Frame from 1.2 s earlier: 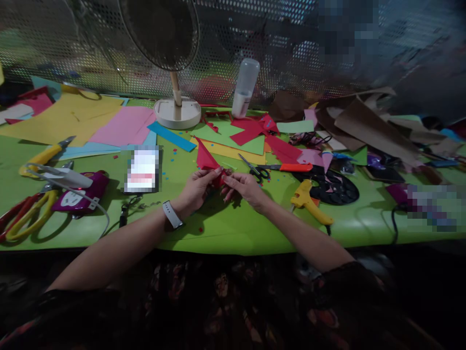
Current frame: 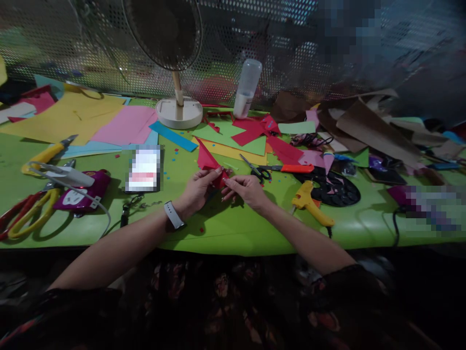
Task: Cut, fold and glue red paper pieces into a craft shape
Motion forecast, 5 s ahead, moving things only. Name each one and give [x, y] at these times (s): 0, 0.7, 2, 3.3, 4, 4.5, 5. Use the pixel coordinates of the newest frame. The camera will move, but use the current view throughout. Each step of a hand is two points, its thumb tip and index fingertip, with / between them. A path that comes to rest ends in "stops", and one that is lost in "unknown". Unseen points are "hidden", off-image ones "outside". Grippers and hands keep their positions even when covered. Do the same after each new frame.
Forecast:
red folded paper piece: [211, 164] [214, 166] [218, 170] [227, 170] [223, 165] stops
left hand: [222, 170]/[222, 171] [223, 171]/[223, 173] [209, 162]/[212, 166] [225, 176]/[225, 179] [223, 172]/[223, 171] [223, 174]/[227, 173] [229, 177]/[230, 175]
right hand: [224, 181]/[224, 188] [219, 189]/[222, 194] [243, 169]/[246, 175] [227, 189]/[219, 187] [228, 180]/[227, 184] stops

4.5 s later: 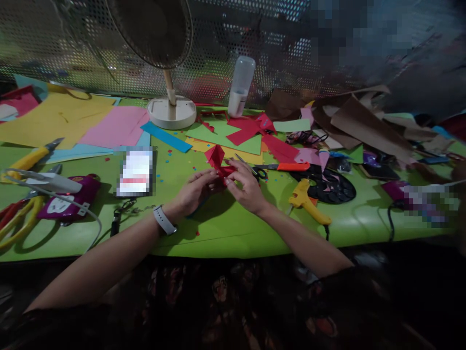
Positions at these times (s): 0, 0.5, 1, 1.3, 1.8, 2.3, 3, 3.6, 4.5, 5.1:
red folded paper piece: [218, 166] [218, 167] [218, 168] [218, 168] [216, 169] [212, 169] [213, 166] [215, 166] [219, 156] [226, 161]
right hand: [227, 180]/[226, 184] [226, 181]/[226, 187] [225, 181]/[227, 187] [226, 181]/[226, 187] [224, 184]/[224, 187] [217, 184]/[218, 186] [224, 175]/[225, 190] [225, 176]/[226, 187] [238, 167]/[237, 171] [242, 161]/[239, 155]

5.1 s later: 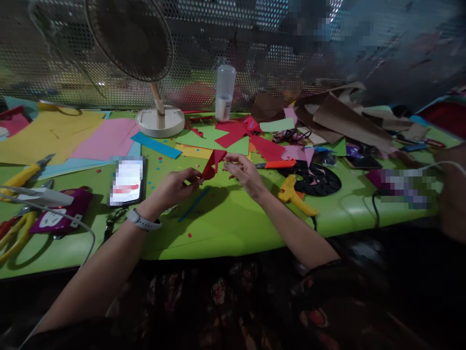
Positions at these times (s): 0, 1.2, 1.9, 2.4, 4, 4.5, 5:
red folded paper piece: [213, 164] [204, 173] [201, 171] [189, 170] stops
yellow folded paper piece: hidden [157, 143] [157, 143] [157, 143] [194, 176] [201, 156] [197, 159]
left hand: [202, 186]/[203, 178] [193, 179]/[198, 173] [194, 179]/[198, 175] [193, 172]/[194, 166] [192, 171]/[192, 171] [174, 165]/[181, 162] [181, 159]/[186, 162]
right hand: [227, 163]/[225, 158] [219, 177]/[218, 178] [221, 177]/[219, 177] [212, 160]/[210, 160] [189, 162]/[198, 168] [208, 153]/[213, 154] [201, 159]/[205, 156]

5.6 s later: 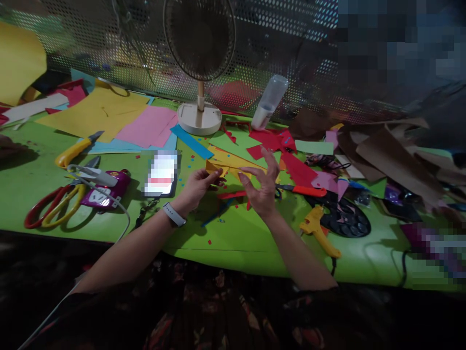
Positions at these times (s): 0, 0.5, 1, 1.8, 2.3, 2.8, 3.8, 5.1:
yellow folded paper piece: [218, 170] [223, 175] [227, 170] [234, 177] [234, 177] [236, 177] [234, 176] [229, 174]
left hand: [224, 171]/[223, 175] [226, 175]/[226, 181] [221, 171]/[219, 172] [228, 177]/[226, 175] [228, 178]/[226, 175] [225, 175]/[220, 162] [226, 177]/[227, 176] [225, 174]/[222, 173]
right hand: [244, 174]/[241, 169] [232, 181]/[227, 181] [232, 181]/[231, 178] [240, 174]/[242, 168] [239, 174]/[240, 170] [240, 174]/[242, 169] [237, 179]/[238, 168] [232, 177]/[236, 168]

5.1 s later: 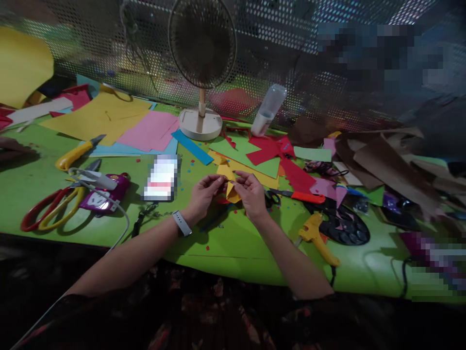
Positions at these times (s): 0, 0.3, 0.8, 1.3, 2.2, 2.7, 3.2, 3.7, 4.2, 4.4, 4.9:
yellow folded paper piece: [229, 180] [228, 180] [228, 180] [227, 181] [230, 183] [230, 183] [228, 184] [227, 184] [231, 184] [231, 185] [230, 190]

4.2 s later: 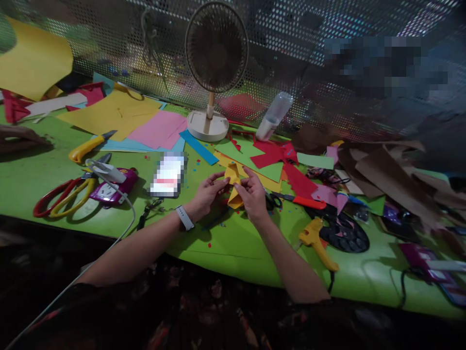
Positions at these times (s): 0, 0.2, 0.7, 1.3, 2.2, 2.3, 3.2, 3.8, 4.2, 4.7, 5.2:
yellow folded paper piece: [235, 184] [235, 184] [234, 189] [235, 175] [230, 179] [232, 177] [239, 174] [229, 181] [224, 185] [222, 192] [226, 190]
right hand: [236, 184]/[243, 167] [236, 184]/[243, 167] [234, 188]/[238, 169] [253, 175]/[256, 169] [240, 181]/[242, 177] [242, 180]/[243, 177] [251, 176]/[253, 175] [247, 176]/[250, 174] [235, 187]/[235, 181] [238, 192]/[231, 190] [238, 190]/[235, 187]

